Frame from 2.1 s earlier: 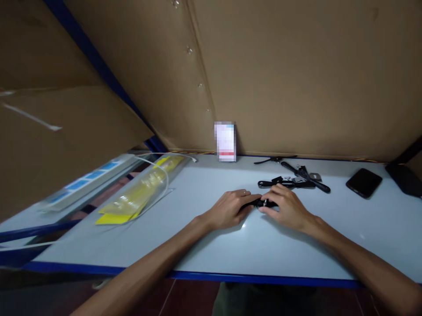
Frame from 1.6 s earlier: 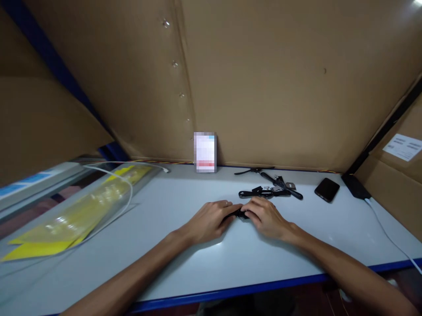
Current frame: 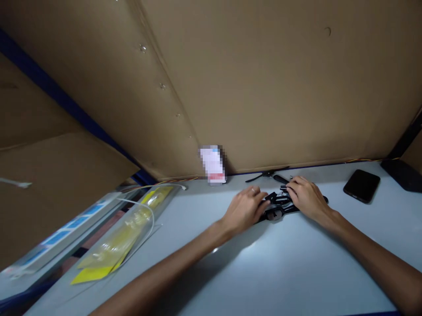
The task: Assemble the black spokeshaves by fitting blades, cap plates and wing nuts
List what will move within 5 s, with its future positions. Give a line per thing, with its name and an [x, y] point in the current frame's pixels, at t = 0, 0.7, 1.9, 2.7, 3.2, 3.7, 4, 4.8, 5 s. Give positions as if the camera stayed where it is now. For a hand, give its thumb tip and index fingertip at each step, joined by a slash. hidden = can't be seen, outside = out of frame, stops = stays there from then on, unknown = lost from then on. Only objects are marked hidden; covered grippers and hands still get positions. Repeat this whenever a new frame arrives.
black spokeshave: [276, 212] [277, 194] stops
black spokeshave: [268, 174] [263, 176] [256, 214] [258, 220] [258, 220] [257, 222] [255, 221] [255, 227] [257, 226]
slotted steel blade: [276, 215] [279, 194] stops
left hand: [266, 201]/[266, 195] [259, 187]/[256, 180] [250, 216]/[246, 223] [252, 229]/[251, 233] [252, 228]/[253, 234] [251, 228]/[252, 235] [251, 227]/[252, 236] [252, 238]/[251, 234] [253, 240]/[252, 235]
right hand: [287, 188]/[283, 190] [272, 208]/[275, 190] [264, 212]/[267, 216] [260, 221]/[267, 229] [260, 221]/[267, 229] [260, 222]/[267, 229] [258, 221]/[266, 228] [260, 224]/[262, 230] [257, 222]/[262, 225]

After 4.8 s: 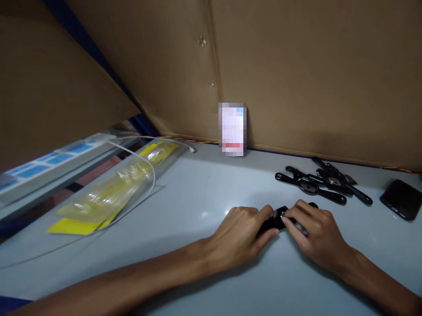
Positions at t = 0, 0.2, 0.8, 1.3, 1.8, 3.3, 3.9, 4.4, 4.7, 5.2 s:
left hand: [272, 229]/[268, 223] [271, 231]/[268, 224] [272, 232]/[268, 224] [273, 232]/[269, 224] [273, 234]/[269, 223] [270, 231]/[266, 230] [270, 232]/[267, 232] [269, 232]/[267, 230] [270, 231]/[267, 228] [270, 230]/[267, 225]
right hand: [287, 217]/[286, 224] [282, 213]/[285, 217] [291, 223]/[283, 227] [290, 222]/[288, 226] [292, 224]/[284, 220] [291, 224]/[280, 221] [292, 221]/[282, 218] [289, 219]/[283, 218] [286, 223]/[281, 226] [285, 218]/[277, 210]

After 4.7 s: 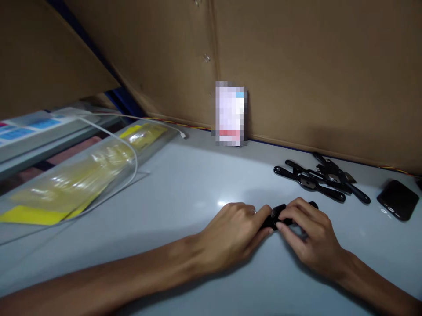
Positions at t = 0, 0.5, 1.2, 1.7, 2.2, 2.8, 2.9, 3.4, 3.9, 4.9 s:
black spokeshave: [307, 182] [307, 182] [307, 182] [307, 182] [307, 182] [307, 182] [307, 182] [312, 183] [299, 187] [299, 187]
black spokeshave: [278, 217] [277, 218] [282, 222] [282, 223] [280, 212] [252, 171] [252, 172] [265, 168] [265, 168] [268, 170]
black spokeshave: [340, 176] [340, 176] [340, 176] [340, 176] [340, 176] [347, 173] [346, 173] [346, 173] [346, 173] [338, 173]
slotted steel blade: [307, 182] [307, 182] [307, 182] [307, 182] [307, 182] [307, 182] [307, 182] [309, 183] [299, 180] [299, 180]
slotted steel blade: hidden hidden [298, 198] [302, 198] [288, 203] stops
black cap plate: hidden hidden [302, 194] [306, 195] [288, 201] stops
left hand: [267, 228]/[263, 224] [267, 227]/[264, 221] [264, 230]/[260, 229] [264, 229]/[261, 229] [263, 216]/[260, 215] [245, 176]/[238, 178] [245, 178]/[239, 177] [244, 181]/[252, 171] [247, 184]/[255, 174] [260, 202]/[267, 189]
right hand: [285, 221]/[280, 223] [283, 215]/[275, 206] [298, 188]/[295, 190] [304, 185]/[300, 187] [326, 182]/[324, 186] [348, 172]/[346, 184] [351, 174]/[347, 181] [333, 196]/[329, 192] [313, 194]/[312, 205] [332, 177]/[332, 177]

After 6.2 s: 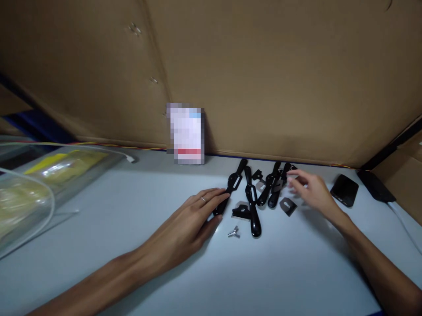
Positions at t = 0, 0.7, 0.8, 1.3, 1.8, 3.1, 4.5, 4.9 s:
black spokeshave: [251, 195] [251, 195] [251, 195] [251, 195] [251, 195] [267, 182] stops
black spokeshave: [234, 182] [234, 181] [234, 182] [234, 182] [235, 183] [244, 187] [249, 185] [250, 187]
black spokeshave: [282, 181] [276, 172] stops
slotted steel blade: [261, 186] [261, 186] [261, 186] [261, 186] [261, 186] [261, 186] [261, 186] [246, 204]
black cap plate: [241, 211] [241, 211] [241, 211] [241, 211] [241, 211] hidden [246, 224] [251, 223]
slotted steel blade: [288, 206] [288, 206] [288, 206] [288, 206] [275, 215] [280, 213] hidden hidden
black cap plate: hidden hidden [296, 192] [292, 217] hidden [296, 229] hidden hidden
left hand: [220, 214]/[231, 195] [222, 215]/[231, 196] [222, 214]/[231, 196] [221, 214]/[231, 197] [228, 223]/[237, 202] [227, 219]/[238, 210] [225, 230]/[242, 228] [231, 237]/[249, 213]

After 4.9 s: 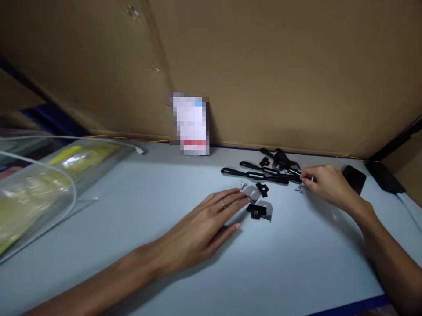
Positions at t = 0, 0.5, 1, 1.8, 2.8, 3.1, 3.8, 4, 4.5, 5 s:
black spokeshave: [255, 176] [254, 176] [260, 182] [245, 195] [279, 195] [289, 189] [255, 200] [265, 197] [270, 195] [270, 195]
slotted steel blade: [251, 193] [250, 194] [250, 194] hidden hidden hidden hidden hidden hidden [219, 185]
slotted steel blade: [266, 212] [266, 212] [266, 212] [266, 212] [266, 212] [255, 224] [237, 201] [230, 200] [231, 202] [226, 203]
black cap plate: [262, 189] [262, 189] [262, 189] hidden hidden [225, 194] [220, 189] [215, 187] hidden hidden
left hand: [238, 223]/[254, 201] [237, 219]/[251, 207] [236, 224]/[254, 211] [246, 239]/[253, 215] [240, 235]/[260, 219] [248, 244]/[261, 227] [227, 203]/[237, 201] [223, 201]/[233, 195] [220, 204]/[240, 196] [212, 197]/[215, 199]
right hand: [306, 180]/[302, 185] [285, 185]/[277, 180] [277, 204]/[271, 198] [287, 185]/[282, 186] [298, 192]/[290, 194] [310, 191]/[304, 193] [271, 210]/[271, 213] [279, 206]/[283, 209] [283, 205]/[284, 208] [283, 206]/[285, 208]

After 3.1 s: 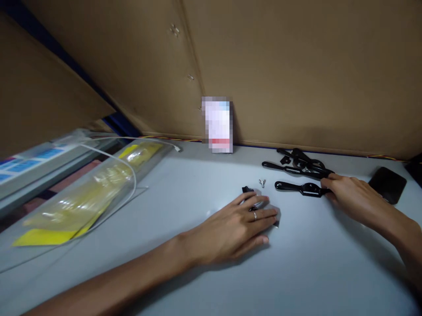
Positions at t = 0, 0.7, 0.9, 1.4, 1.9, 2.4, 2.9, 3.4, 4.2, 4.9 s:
black spokeshave: [311, 190] [276, 198] [286, 196] [291, 195] [291, 195] [291, 195] [292, 194] [291, 195] [292, 196] [280, 186]
slotted steel blade: hidden hidden hidden hidden [242, 181] [241, 182] [239, 182] [239, 182] [238, 180] [260, 196]
slotted steel blade: [276, 221] [258, 198] [252, 196] [253, 198] [249, 199] [249, 199] [249, 199] [249, 199] [249, 199] hidden
black cap plate: [248, 190] [243, 186] [238, 184] hidden hidden hidden [228, 181] [228, 180] [223, 183] [217, 186]
left hand: [269, 240]/[282, 225] [249, 199]/[258, 197] [245, 197]/[255, 192] [243, 200]/[261, 193] [235, 192]/[238, 194] [244, 192]/[244, 193] [236, 182]/[241, 180] [237, 181]/[237, 173] [237, 182]/[238, 180] [260, 199]/[256, 202]
right hand: [333, 193]/[327, 195] [291, 209]/[292, 212] [300, 206]/[303, 210] [303, 206]/[305, 209] [304, 206]/[306, 209] [304, 206]/[305, 208] [304, 206]/[305, 209] [303, 206]/[303, 208] [302, 206]/[309, 214] [288, 193]/[302, 209]

